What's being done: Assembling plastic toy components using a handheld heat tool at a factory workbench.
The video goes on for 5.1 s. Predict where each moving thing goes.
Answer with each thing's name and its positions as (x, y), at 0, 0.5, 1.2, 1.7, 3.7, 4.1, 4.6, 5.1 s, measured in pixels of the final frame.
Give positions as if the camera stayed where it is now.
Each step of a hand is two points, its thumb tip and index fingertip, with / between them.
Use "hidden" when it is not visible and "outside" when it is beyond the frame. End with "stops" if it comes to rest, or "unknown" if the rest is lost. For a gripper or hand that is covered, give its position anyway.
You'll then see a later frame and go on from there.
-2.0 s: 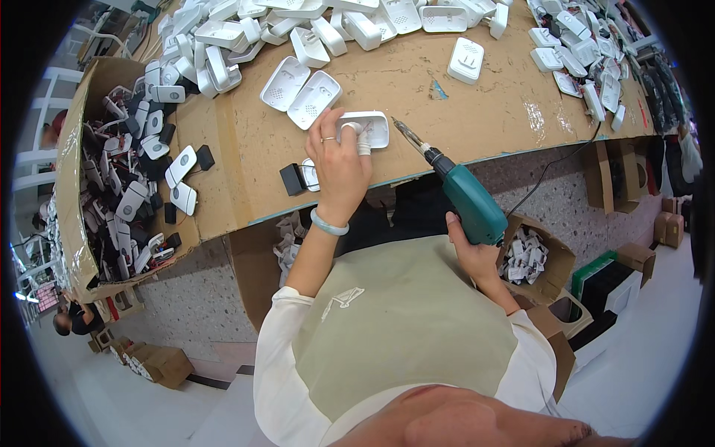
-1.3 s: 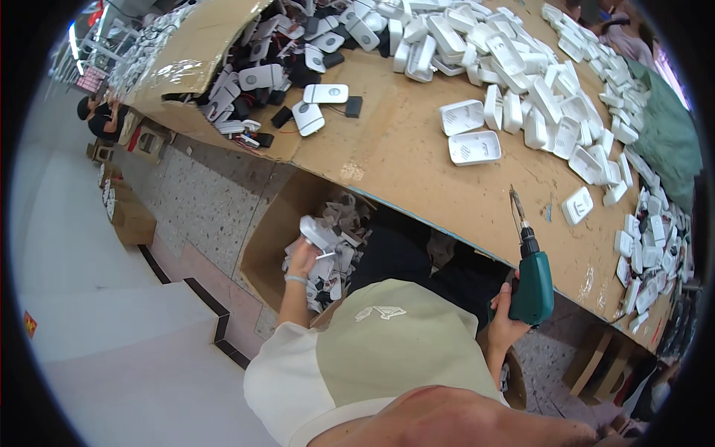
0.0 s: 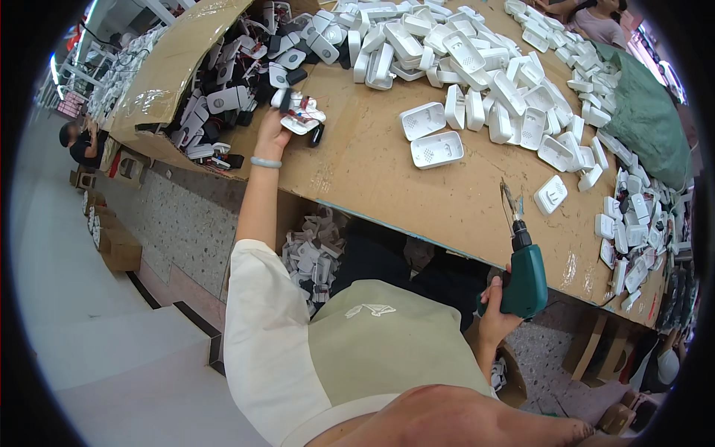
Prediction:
green soldering gun: (525, 277) (526, 275) (525, 272) (550, 286) (570, 269) (575, 281) stops
white cover with circuit and black block: (303, 116) (312, 153) stops
white cover with circuit and black block: (290, 103) (292, 125) (291, 132) stops
left hand: (291, 102)/(294, 94) (288, 131)/(280, 139) (321, 158)/(315, 151) (381, 102)/(370, 81) (508, 90)/(486, 54) (518, 110)/(518, 77) (482, 136)/(463, 89) (529, 137)/(497, 88)
right hand: (494, 279)/(508, 266) (498, 278)/(513, 266) (498, 277)/(514, 265) (521, 282)/(537, 273) (541, 262)/(554, 254) (547, 270)/(558, 263) (548, 276)/(560, 270) (554, 274)/(565, 268)

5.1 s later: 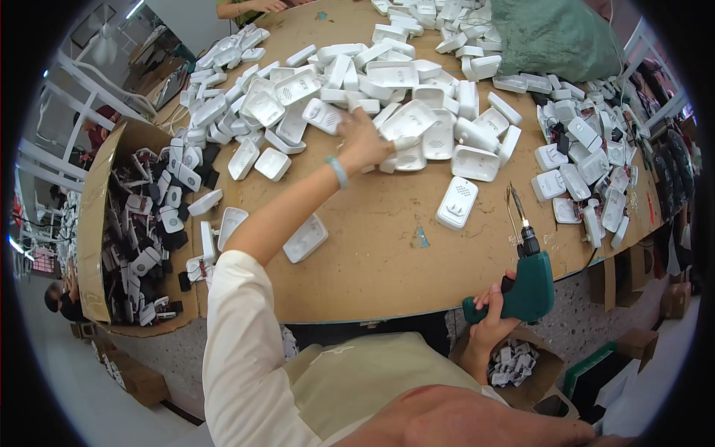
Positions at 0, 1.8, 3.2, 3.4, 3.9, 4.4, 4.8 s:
green soldering gun: (531, 283) (540, 318) (516, 306) (522, 294) (534, 289) (536, 292) (535, 284)
left hand: (409, 144)/(354, 112) (307, 104)/(287, 84) (256, 155)/(231, 147) (322, 116)/(297, 93) (278, 145)/(272, 135) (325, 89)/(310, 63) (252, 122)/(260, 108)
right hand: (496, 285)/(509, 270) (501, 314)/(515, 299) (476, 306)/(490, 288) (481, 298)/(497, 281) (498, 290)/(509, 274) (498, 292)/(511, 278) (497, 284)/(511, 269)

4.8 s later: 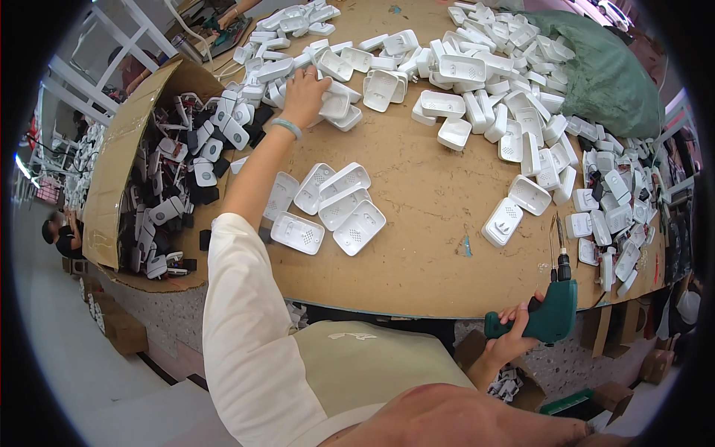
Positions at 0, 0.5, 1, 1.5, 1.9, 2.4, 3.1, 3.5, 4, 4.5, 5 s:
green soldering gun: (554, 310) (557, 327) (549, 317) (545, 330) (530, 318) (518, 330) (505, 314) (500, 319) (492, 314) (488, 322) (457, 316)
white cover with circuit and black block: (240, 255) (240, 255) (240, 255) (240, 255) (240, 255) (240, 255) (244, 251) (247, 246) (256, 263) (217, 236) (353, 294)
white plastic shell: (360, 227) (360, 227) (360, 227) (360, 227) (360, 227) (372, 246) (365, 253) stops
white plastic shell: (345, 116) (345, 116) (331, 145) (299, 158) stops
white plastic shell: hidden (311, 113) (309, 120) (264, 150) stops
left hand: (314, 94)/(325, 82) (365, 79)/(372, 57) (316, 151)/(317, 137) (292, 166)/(276, 148) (364, 250)/(343, 219) (371, 263)/(369, 227) (241, 246)/(233, 234) (261, 253)/(253, 247) (256, 261)/(256, 252) (207, 226)/(207, 220) (356, 281)/(354, 274)
right hand: (522, 303)/(536, 292) (527, 315)/(541, 306) (515, 311)/(529, 299) (510, 323)/(524, 310) (491, 319)/(507, 303) (482, 329)/(497, 313) (465, 318)/(479, 302) (462, 322)/(477, 305) (452, 322)/(466, 304) (451, 329)/(465, 311) (430, 332)/(439, 314)

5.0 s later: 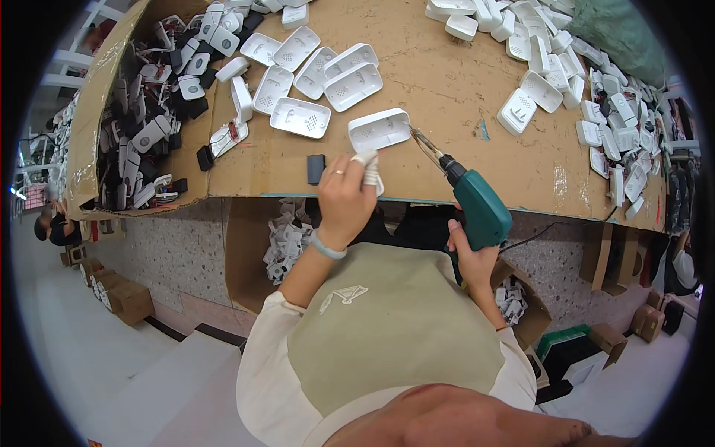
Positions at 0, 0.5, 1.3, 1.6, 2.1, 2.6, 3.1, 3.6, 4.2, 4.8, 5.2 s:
green soldering gun: (479, 206) (453, 193) (449, 192) (449, 190) (448, 190) (457, 195) (447, 189) (451, 189) (448, 188) (471, 199) (473, 201)
white cover with circuit and black block: (366, 179) (380, 172) stops
left hand: (369, 166)/(367, 158) (381, 145)/(372, 139) unknown
right hand: (452, 224)/(459, 203) (438, 211)/(441, 203) (438, 210)/(442, 197) (438, 208)/(442, 196) (439, 208)/(443, 197) (441, 213)/(446, 200) (437, 207)/(442, 196) (439, 207)/(444, 195) (439, 206)/(443, 193) (450, 216)/(452, 215) (450, 218)/(452, 215)

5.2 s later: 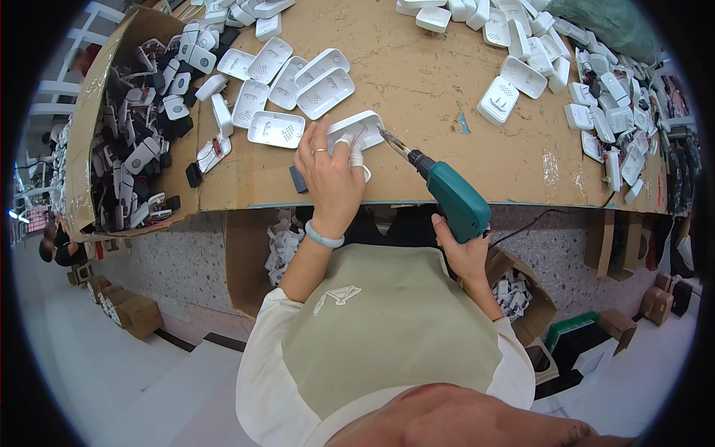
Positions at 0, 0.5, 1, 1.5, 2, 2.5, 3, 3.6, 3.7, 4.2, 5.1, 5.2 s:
green soldering gun: (457, 198) (450, 192) (435, 181) (428, 177) (427, 176) (429, 178) (450, 189) (505, 189) (512, 184) (496, 176) (515, 183) (516, 184)
white cover with circuit and black block: (364, 173) (362, 170) (364, 162) (364, 163) (365, 164) (365, 164) (366, 163) (334, 222) (315, 238) hidden hidden hidden
white plastic shell: (355, 132) (353, 132) (353, 126) (355, 128) (356, 128) (356, 128) (355, 126) (327, 191) (301, 210) (291, 271) hidden hidden
left hand: (353, 151)/(347, 146) (353, 148)/(353, 133) (356, 136)/(351, 129) (353, 141)/(352, 128) (354, 141)/(353, 128) (355, 140)/(353, 130) (356, 138)/(353, 129) (328, 202)/(322, 192) (299, 220)/(294, 212) (294, 279)/(287, 284) (318, 123)/(312, 113) (283, 120)/(273, 112)
right hand: (435, 217)/(437, 214) (431, 212)/(433, 209) (422, 200)/(425, 197) (420, 198)/(423, 184) (419, 198)/(422, 185) (420, 200)/(424, 189) (431, 208)/(433, 205) (468, 205)/(476, 185) (471, 201)/(479, 180) (463, 196)/(470, 175) (484, 195)/(497, 176) (484, 195)/(496, 175)

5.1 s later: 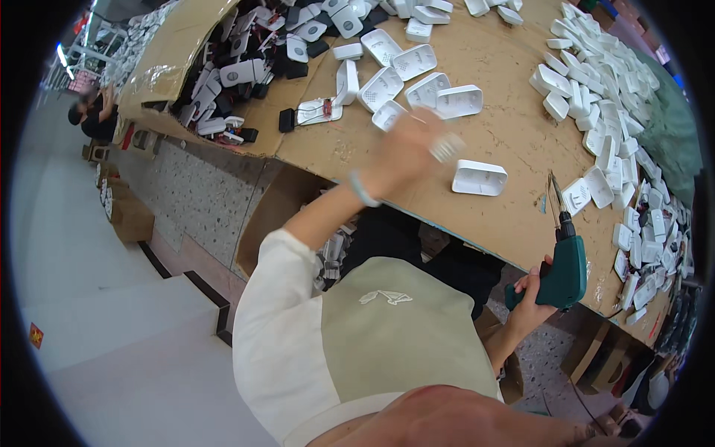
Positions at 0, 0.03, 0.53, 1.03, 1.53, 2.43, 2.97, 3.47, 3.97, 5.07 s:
green soldering gun: (563, 269) (563, 270) (553, 265) (528, 274) (505, 257) (503, 251) (509, 261) (514, 275) (518, 278) (505, 246)
white cover with circuit and black block: (318, 111) (318, 111) (323, 105) (395, 191) (417, 204) (415, 200) (414, 200) (414, 204) hidden (416, 198)
left hand: (438, 144)/(438, 133) (409, 123)/(404, 112) (326, 108)/(329, 99) (403, 183)/(410, 168) (469, 194)/(471, 185) (467, 192)/(467, 185) (466, 192)/(467, 184) (465, 194)/(465, 183) (444, 216)/(461, 213) (464, 184)/(471, 175)
right hand: (536, 269)/(551, 258) (536, 269)/(551, 257) (522, 264)/(538, 251) (502, 277)/(508, 274) (490, 267)/(498, 259) (492, 262)/(499, 256) (492, 272)/(500, 264) (494, 281)/(499, 277) (496, 280)/(497, 281) (493, 257)/(501, 249)

